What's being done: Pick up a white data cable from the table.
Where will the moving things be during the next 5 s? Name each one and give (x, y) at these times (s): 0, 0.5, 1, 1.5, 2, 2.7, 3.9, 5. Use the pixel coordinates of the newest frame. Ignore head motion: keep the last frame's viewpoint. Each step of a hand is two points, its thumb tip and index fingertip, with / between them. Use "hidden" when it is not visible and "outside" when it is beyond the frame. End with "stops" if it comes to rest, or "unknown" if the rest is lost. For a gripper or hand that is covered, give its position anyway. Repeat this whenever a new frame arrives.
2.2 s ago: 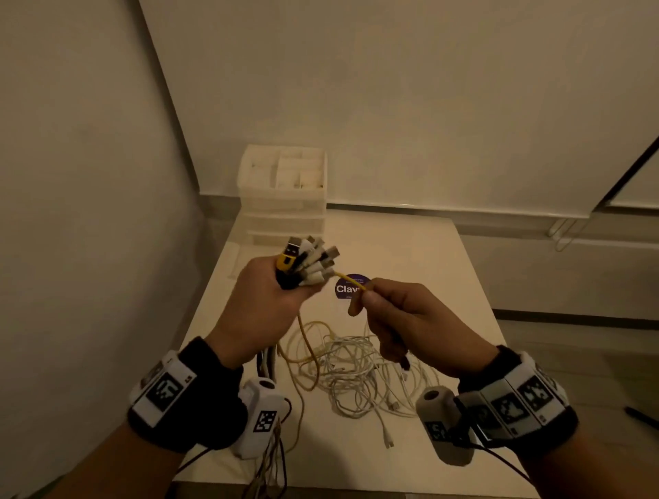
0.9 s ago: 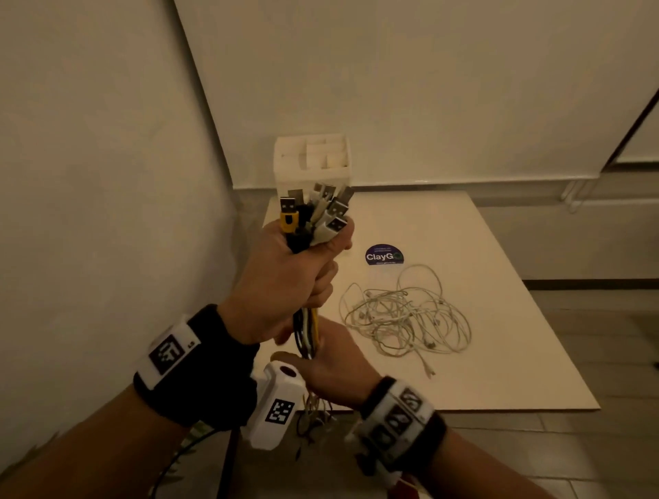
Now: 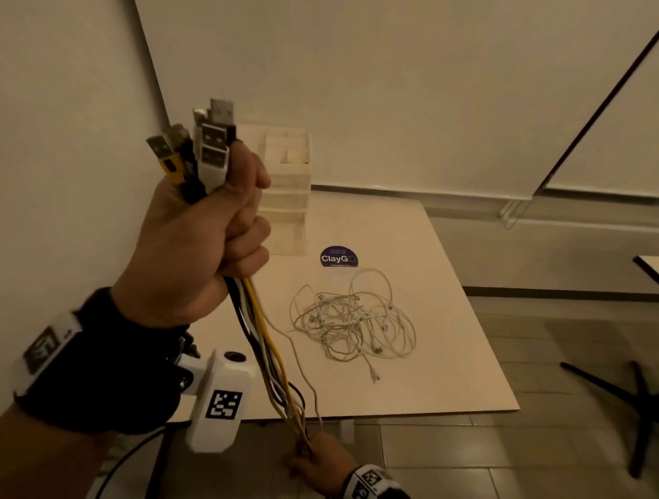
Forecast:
bundle of USB cables: (239, 283) (280, 266) (296, 243) (314, 235) (290, 260) (171, 237) (265, 185) (300, 244)
yellow data cable: (266, 340) (307, 306) (330, 278) (333, 266) (307, 292) (221, 299) (315, 240) (321, 278)
white data cable: (353, 324) (353, 324) (364, 311) (365, 233) (322, 278) (313, 268) (297, 195) (339, 246)
tangle of white cables: (350, 324) (350, 324) (350, 324) (350, 324) (350, 324) (340, 331) (344, 324) (347, 289)
left hand: (238, 152)/(260, 189) (295, 171)/(300, 202) (306, 168)/(319, 168) (320, 149)/(336, 155) (311, 183)/(330, 196) (178, 127)/(163, 168) (242, 83)/(243, 118) (342, 189)/(340, 179)
right hand: (279, 462)/(288, 470) (410, 355)/(392, 349) (400, 306)/(389, 307) (360, 176)/(348, 182) (303, 215)/(293, 209) (346, 284)/(347, 300) (338, 271)/(341, 282) (344, 189)/(334, 192)

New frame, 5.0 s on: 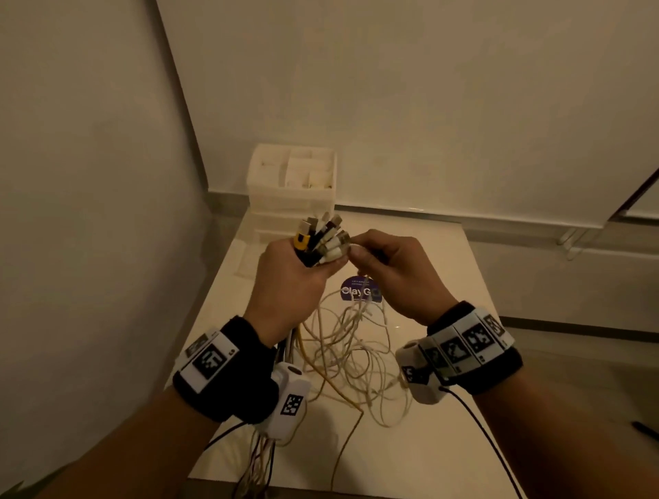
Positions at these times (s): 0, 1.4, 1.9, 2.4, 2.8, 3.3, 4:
bundle of USB cables: (291, 319) hidden hidden hidden (118, 414) (169, 333) (220, 349)
yellow data cable: (314, 365) hidden hidden hidden (127, 449) (187, 403) (245, 394)
white data cable: (340, 324) hidden hidden hidden (133, 460) (204, 404) (280, 414)

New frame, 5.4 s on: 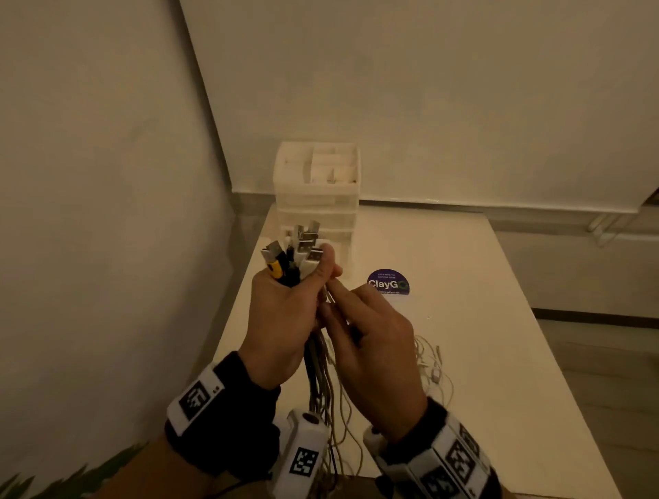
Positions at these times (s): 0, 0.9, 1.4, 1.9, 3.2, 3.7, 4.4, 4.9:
bundle of USB cables: (312, 340) (284, 329) (344, 321) (282, 292) (283, 321) (233, 335) (155, 441) (60, 439)
yellow data cable: (322, 376) (291, 361) (344, 347) (305, 327) (282, 351) (245, 374) (162, 484) outside
white data cable: (345, 396) (365, 379) (378, 346) (343, 302) (373, 428) (390, 434) (281, 396) outside
tangle of white cables: (424, 368) (392, 351) (390, 363) (381, 377) (394, 343) stops
left hand: (327, 250)/(337, 266) (333, 255)/(318, 269) (409, 269)/(405, 276) (294, 194)/(283, 222) (345, 262)/(340, 251) (276, 246)/(264, 272) (217, 330)/(214, 354) (77, 282)/(68, 326)
right hand: (326, 305)/(319, 270) (390, 277)/(381, 295) (402, 273)/(395, 285) (374, 337)/(372, 349) (410, 327)/(395, 340) (452, 488)/(457, 497) (217, 494)/(264, 443) unknown

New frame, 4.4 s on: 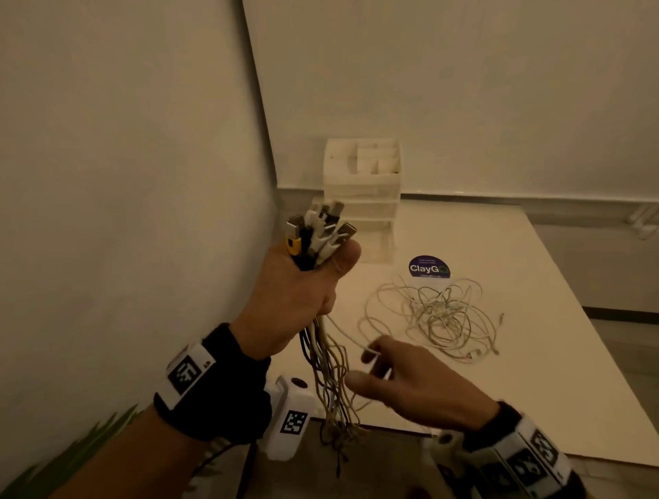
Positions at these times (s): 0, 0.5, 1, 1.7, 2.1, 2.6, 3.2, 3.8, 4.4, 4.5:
bundle of USB cables: (312, 324) (269, 303) (310, 335) (374, 340) (405, 307) (408, 287) (414, 275) (428, 279) (372, 232) (387, 252)
yellow data cable: (320, 352) (295, 352) (319, 369) (381, 356) (417, 323) (419, 300) (430, 299) (437, 297) (392, 258) (396, 266)
white data cable: (355, 345) (365, 418) (397, 353) (387, 364) hidden hidden hidden hidden hidden hidden
white data cable: (448, 321) (448, 321) (448, 321) (448, 321) (448, 321) (446, 318) (464, 288) (455, 312) (433, 276) (438, 292)
tangle of white cables: (445, 319) (445, 319) (445, 319) (445, 319) (445, 319) (445, 319) (486, 297) (510, 288) (467, 315) (467, 321)
left hand: (359, 242)/(345, 269) (287, 194)/(272, 228) (353, 255)/(337, 269) (428, 286)/(388, 300) (437, 254)/(389, 275) (428, 239)/(391, 262) (428, 215)/(427, 226) (435, 215)/(431, 224) (361, 157)/(357, 187) (401, 187)/(394, 206)

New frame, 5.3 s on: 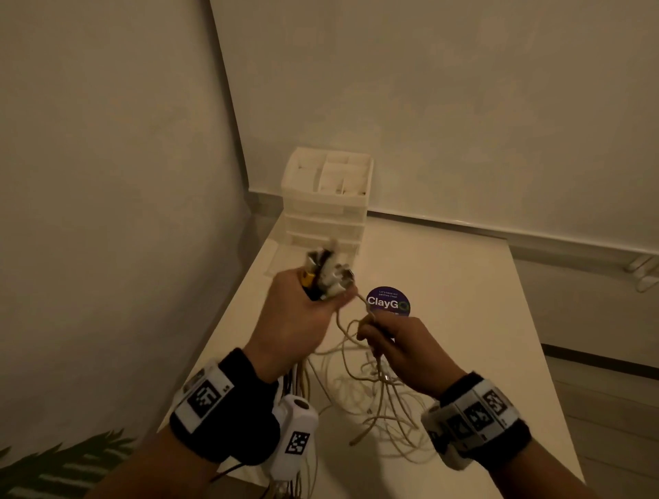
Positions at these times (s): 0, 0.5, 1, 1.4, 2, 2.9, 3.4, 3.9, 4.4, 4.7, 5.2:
bundle of USB cables: (302, 350) (240, 329) (317, 345) (308, 338) (285, 326) (225, 315) (183, 309) (230, 358) (129, 400) (89, 430) (105, 438)
yellow data cable: (300, 379) (252, 356) (281, 364) (302, 369) (293, 356) (241, 344) (202, 338) (163, 391) (120, 450) (87, 480) (119, 452)
white data cable: (350, 345) (317, 258) (358, 346) (353, 336) (329, 311) (300, 273) (280, 279) (298, 373) (238, 398) outside outside
tangle of white cables: (389, 406) (383, 388) (375, 387) (377, 379) (373, 362) stops
left hand: (355, 288)/(352, 286) (270, 245)/(261, 242) (375, 298)/(370, 305) (356, 284)/(364, 285) (330, 252)/(332, 252) (224, 212)/(224, 220) (169, 197)/(168, 214) (293, 301)/(289, 304) (196, 337)/(197, 336) (164, 356)/(166, 361) (158, 373)/(153, 387)
right hand: (363, 328)/(362, 340) (389, 329)/(383, 336) (366, 309)/(362, 310) (383, 323)/(378, 314) (395, 318)/(397, 287) (418, 353)/(415, 366) (433, 353)/(423, 357) (343, 346)/(331, 346) outside outside/(370, 498) (92, 445)/(76, 477)

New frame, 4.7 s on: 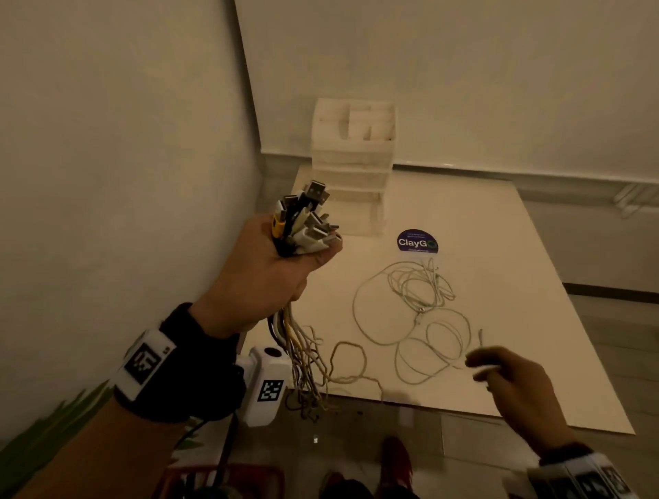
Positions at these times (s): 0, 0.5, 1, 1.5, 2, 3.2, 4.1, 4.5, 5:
bundle of USB cables: (283, 303) (296, 309) (273, 272) (328, 301) (362, 281) (419, 241) (363, 203) (423, 249) (401, 231)
yellow data cable: (293, 337) (296, 327) (298, 319) (344, 341) (385, 318) hidden hidden hidden hidden
white data cable: (348, 368) (305, 399) (307, 330) (359, 350) hidden hidden hidden hidden hidden
white data cable: (430, 347) (430, 347) (430, 347) (430, 347) (430, 348) (475, 248) (411, 257) (472, 280) (438, 238)
left hand: (334, 240)/(334, 246) (353, 242)/(345, 256) (265, 163)/(267, 213) (380, 213)/(351, 249) (373, 204)/(391, 223) (436, 171)/(445, 182) (350, 111)/(346, 154) (460, 202)/(458, 219) (419, 166)/(410, 182)
right hand: (495, 381)/(466, 365) (261, 330)/(265, 349) (283, 358)/(310, 385) (351, 417)/(343, 378) (475, 348)/(485, 348) (491, 191)/(477, 190) (456, 282)/(462, 298) (464, 207)/(466, 234) (461, 239)/(456, 264)

